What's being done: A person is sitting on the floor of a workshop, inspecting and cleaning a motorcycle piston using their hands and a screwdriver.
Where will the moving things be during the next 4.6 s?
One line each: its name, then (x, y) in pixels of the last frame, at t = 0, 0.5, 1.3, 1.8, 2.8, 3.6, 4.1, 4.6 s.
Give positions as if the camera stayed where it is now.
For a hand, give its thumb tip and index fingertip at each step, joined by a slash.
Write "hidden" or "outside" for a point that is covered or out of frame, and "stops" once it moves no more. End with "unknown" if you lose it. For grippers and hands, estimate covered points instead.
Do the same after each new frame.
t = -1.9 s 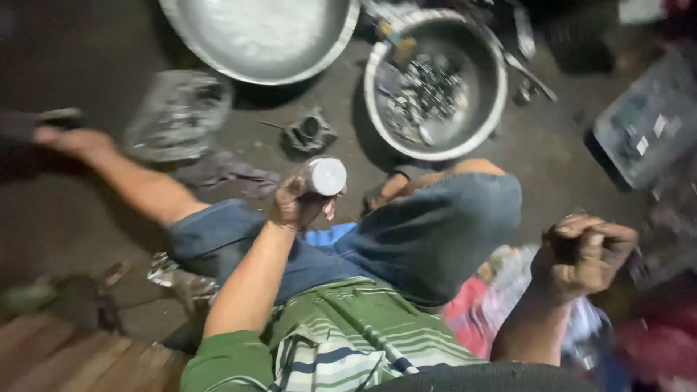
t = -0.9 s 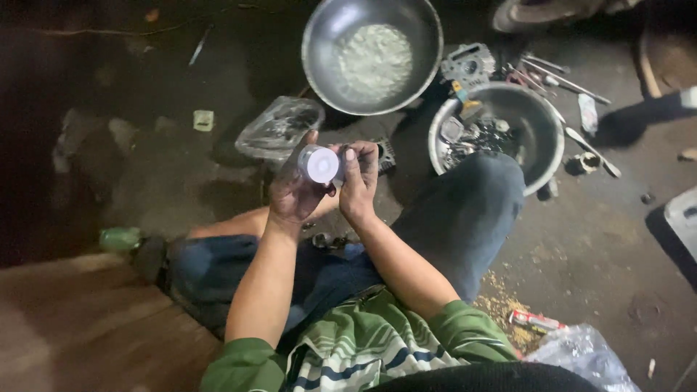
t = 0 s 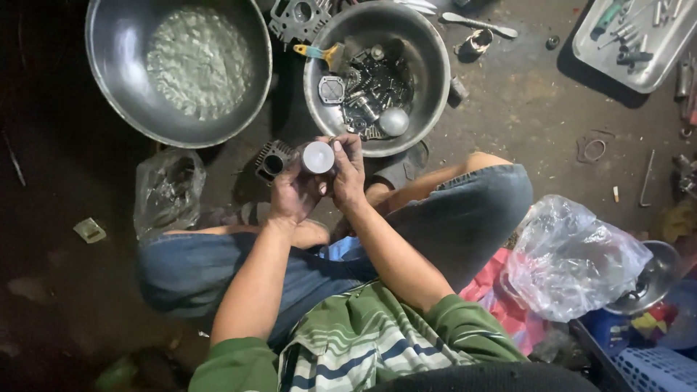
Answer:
silver motorcycle piston: (317, 158) (340, 148) (320, 212) (355, 152) (334, 155) (329, 156) (330, 154) (341, 155)
left hand: (297, 150)/(312, 145) (320, 127)/(334, 156) (326, 187)/(328, 187) (306, 137)/(304, 138) (319, 128)/(318, 128) (310, 125)/(310, 127) (313, 130)/(311, 130) (322, 143)/(321, 143)
right hand: (341, 143)/(341, 140) (350, 124)/(349, 121) (333, 184)/(331, 182) (368, 144)/(351, 127) (344, 154)/(344, 145) (337, 157)/(328, 146) (341, 155)/(330, 146) (331, 167)/(339, 138)

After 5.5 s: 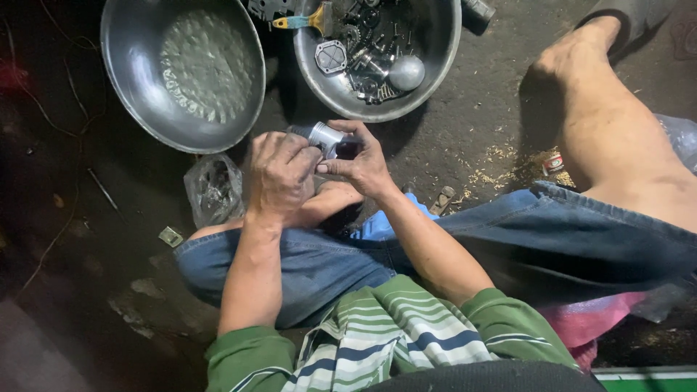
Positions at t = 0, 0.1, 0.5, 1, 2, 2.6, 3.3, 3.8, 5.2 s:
silver motorcycle piston: (326, 139) (325, 141) (326, 145) (323, 140) (328, 140) (321, 141) (315, 143) (321, 156) (605, 125)
left hand: (317, 151)/(317, 159) (318, 153)/(315, 157) (322, 161)/(307, 149) (335, 163)/(305, 129) (335, 166)/(308, 137) (318, 159)/(309, 134) (306, 160)/(295, 142) (308, 182)/(298, 157) unknown
right hand: (314, 170)/(331, 121) (312, 172)/(328, 123) (321, 169)/(328, 122) (342, 149)/(331, 116) (342, 147)/(341, 132) (324, 159)/(328, 140) (314, 160)/(318, 142) (331, 197)/(330, 136) (616, 137)/(610, 117)

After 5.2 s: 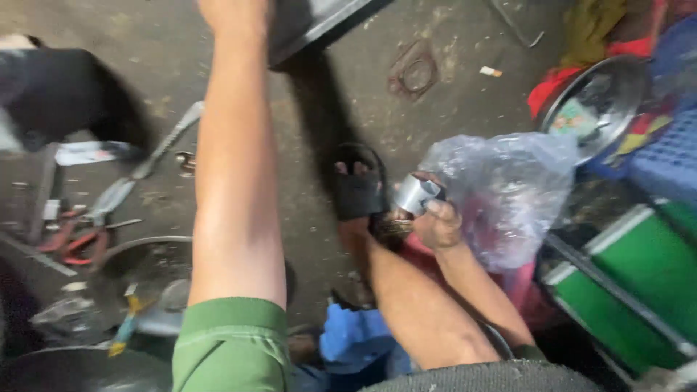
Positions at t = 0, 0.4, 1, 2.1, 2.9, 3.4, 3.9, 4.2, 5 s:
silver motorcycle piston: (416, 195) (428, 179) outside outside outside outside outside outside (364, 356)
green-handled screwdriver: hidden (233, 120) outside outside outside outside outside hidden hidden
right hand: (431, 210)/(417, 175) (347, 193)/(338, 175) outside outside outside outside/(262, 388) outside outside (384, 371)/(370, 350)

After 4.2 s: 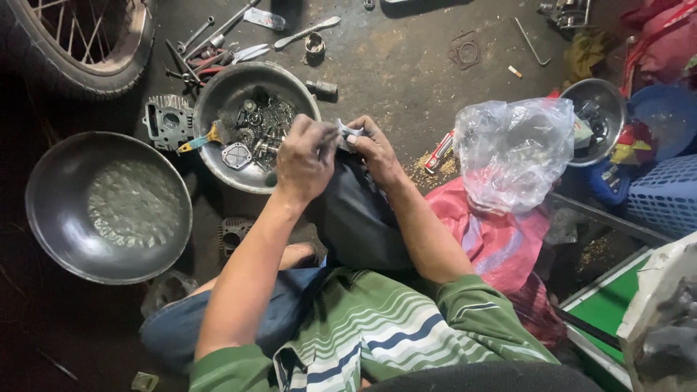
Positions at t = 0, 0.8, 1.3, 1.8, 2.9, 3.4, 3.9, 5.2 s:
silver motorcycle piston: (348, 136) (421, 135) (383, 144) (384, 139) (377, 128) (375, 126) (377, 131) (370, 139)
left hand: (338, 135)/(338, 132) (289, 193)/(297, 203) (352, 202)/(339, 198) (306, 99)/(304, 91) (295, 118)/(292, 123) (348, 149)/(347, 143) (352, 201)/(348, 198) (360, 154)/(351, 137)
right hand: (349, 142)/(344, 132) (433, 143)/(426, 131) (386, 149)/(383, 143) (393, 145)/(390, 137) (382, 138)/(382, 129) (387, 131)/(378, 120) (390, 136)/(370, 128) (357, 154)/(367, 138)

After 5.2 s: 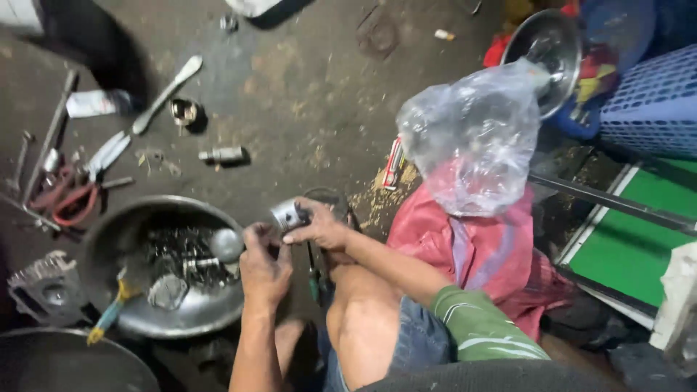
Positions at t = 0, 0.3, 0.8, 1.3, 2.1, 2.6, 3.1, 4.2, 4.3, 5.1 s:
silver motorcycle piston: (290, 216) (294, 203) (289, 197) (284, 208) (282, 216) (282, 214) (280, 213) (287, 210) (288, 213) (301, 211)
left hand: (285, 245)/(264, 230) (285, 234)/(271, 225) (280, 227)/(279, 225) (261, 229)/(264, 231) (270, 223)/(270, 227) (271, 225)/(270, 224) (284, 227)/(263, 215) (293, 229)/(273, 220) (294, 231)/(275, 221) (304, 230)/(288, 214)
right hand: (282, 246)/(285, 215) (286, 225)/(290, 203) (287, 220)/(286, 217) (286, 224)/(286, 208) (280, 234)/(285, 217) (280, 232)/(285, 215) (291, 226)/(285, 212) (285, 227)/(283, 210) (288, 230)/(287, 214) (300, 233)/(297, 219)

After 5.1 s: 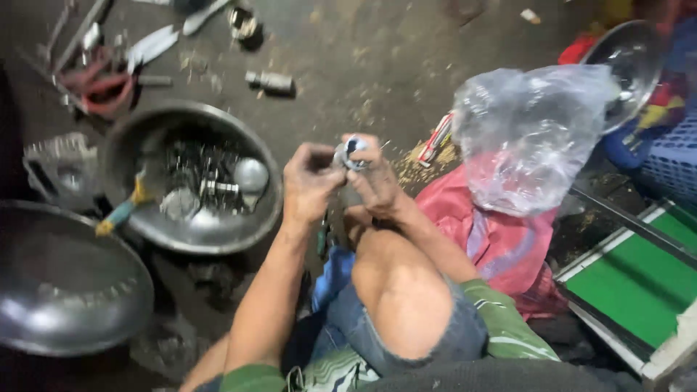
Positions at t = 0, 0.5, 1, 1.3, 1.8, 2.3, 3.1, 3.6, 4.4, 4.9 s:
silver motorcycle piston: (352, 155) (350, 142) (383, 141) (341, 230) (362, 268) (353, 267) (343, 235) (341, 251) (318, 227) (318, 246)
green-handled screwdriver: (322, 232) (322, 232) (290, 251) (279, 321) outside outside outside outside outside outside
left hand: (347, 175)/(335, 156) (326, 213)/(318, 205) (296, 253)/(289, 232) (195, 372)/(185, 359) (292, 360)/(305, 346) (311, 277)/(316, 266) (286, 252)/(312, 242) (295, 242)/(315, 222) (255, 258)/(284, 243) (280, 266)/(296, 253)
right hand: (347, 175)/(348, 160) (354, 152)/(354, 139) (391, 152)/(389, 137) (359, 240)/(352, 225) (374, 288)/(364, 256) (363, 287)/(354, 256) (356, 254)/(348, 231) (352, 264)/(347, 242) (329, 249)/(319, 221) (327, 264)/(322, 241)

